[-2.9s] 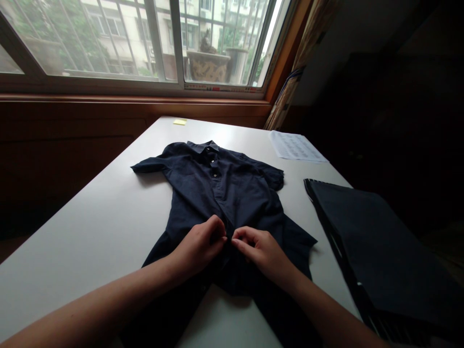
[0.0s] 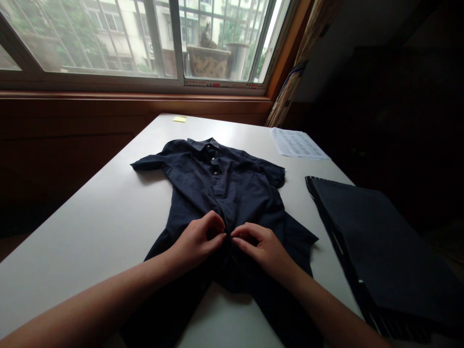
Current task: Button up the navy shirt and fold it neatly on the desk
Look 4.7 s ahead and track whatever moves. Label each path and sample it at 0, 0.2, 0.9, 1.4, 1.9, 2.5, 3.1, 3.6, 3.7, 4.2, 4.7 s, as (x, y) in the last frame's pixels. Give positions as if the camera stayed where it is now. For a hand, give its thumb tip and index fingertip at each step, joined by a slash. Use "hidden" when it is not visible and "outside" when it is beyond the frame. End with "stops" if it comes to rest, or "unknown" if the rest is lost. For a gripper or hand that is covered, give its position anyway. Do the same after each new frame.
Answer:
left hand: (225, 235)/(225, 231) (227, 234)/(227, 232) (225, 233)/(226, 227) (219, 219)/(217, 215) (202, 197)/(197, 198) (211, 209)/(213, 200) (213, 222)/(219, 204) (211, 238)/(213, 235) (210, 245)/(214, 244) (214, 244)/(213, 245) (208, 259)/(214, 244)
right hand: (234, 240)/(232, 239) (233, 241)/(232, 238) (233, 242)/(226, 239) (240, 238)/(239, 241) (239, 264)/(234, 252) (225, 330)/(211, 281) (238, 270)/(244, 269) (246, 248)/(239, 242) (246, 246)/(242, 247) (260, 244)/(270, 251) (264, 250)/(273, 257)

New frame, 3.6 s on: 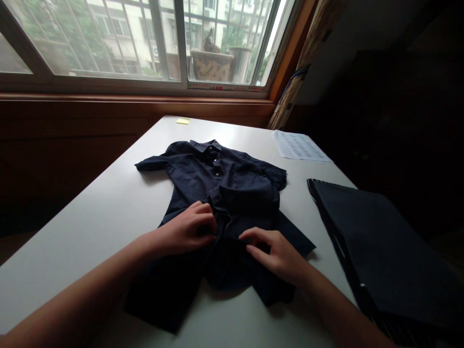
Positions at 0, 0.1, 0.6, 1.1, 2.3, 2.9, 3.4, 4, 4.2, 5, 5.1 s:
left hand: (213, 238)/(215, 235) (212, 245)/(215, 244) (215, 245)/(215, 245) (209, 259)/(216, 244) (228, 247)/(229, 247) (231, 248)/(237, 244) (229, 249)/(234, 247) (229, 249)/(232, 247) (228, 246)/(231, 246) (226, 245)/(231, 241) (227, 246)/(231, 241)
right hand: (247, 248)/(241, 243) (248, 247)/(244, 248) (262, 245)/(271, 253) (265, 252)/(274, 259) (241, 243)/(241, 249) (240, 243)/(240, 248) (244, 241)/(246, 246) (242, 251)/(235, 248) (238, 253)/(234, 245) (238, 244)/(232, 246) (238, 245)/(231, 244)

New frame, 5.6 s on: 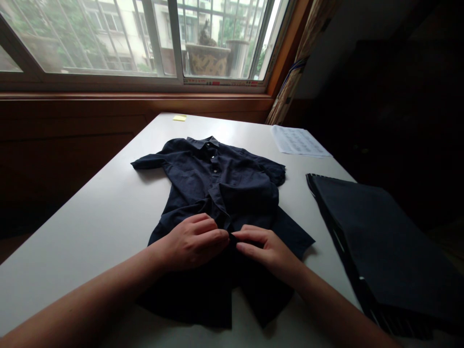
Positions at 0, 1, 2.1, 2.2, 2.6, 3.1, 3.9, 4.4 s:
left hand: (224, 244)/(230, 241) (224, 241)/(224, 240) (225, 243)/(223, 242) (225, 241)/(225, 239) (226, 244)/(226, 243) (223, 246)/(225, 246) stops

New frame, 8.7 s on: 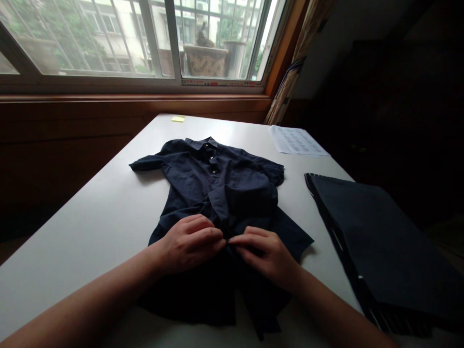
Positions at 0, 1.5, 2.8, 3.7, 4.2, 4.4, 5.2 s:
navy short-sleeved shirt: (220, 211) (219, 211) (219, 212) (219, 212) (221, 213) (221, 213) (207, 250)
left hand: (219, 245)/(225, 240) (220, 244)/(224, 240) (219, 247)/(227, 245) (210, 231)/(211, 235) (182, 207)/(182, 196) (171, 225)/(172, 206) (82, 317)/(110, 286)
right hand: (239, 249)/(228, 244) (238, 250)/(229, 247) (239, 254)/(240, 259) (247, 238)/(249, 248) (271, 214)/(272, 208) (274, 214)/(273, 204) unknown

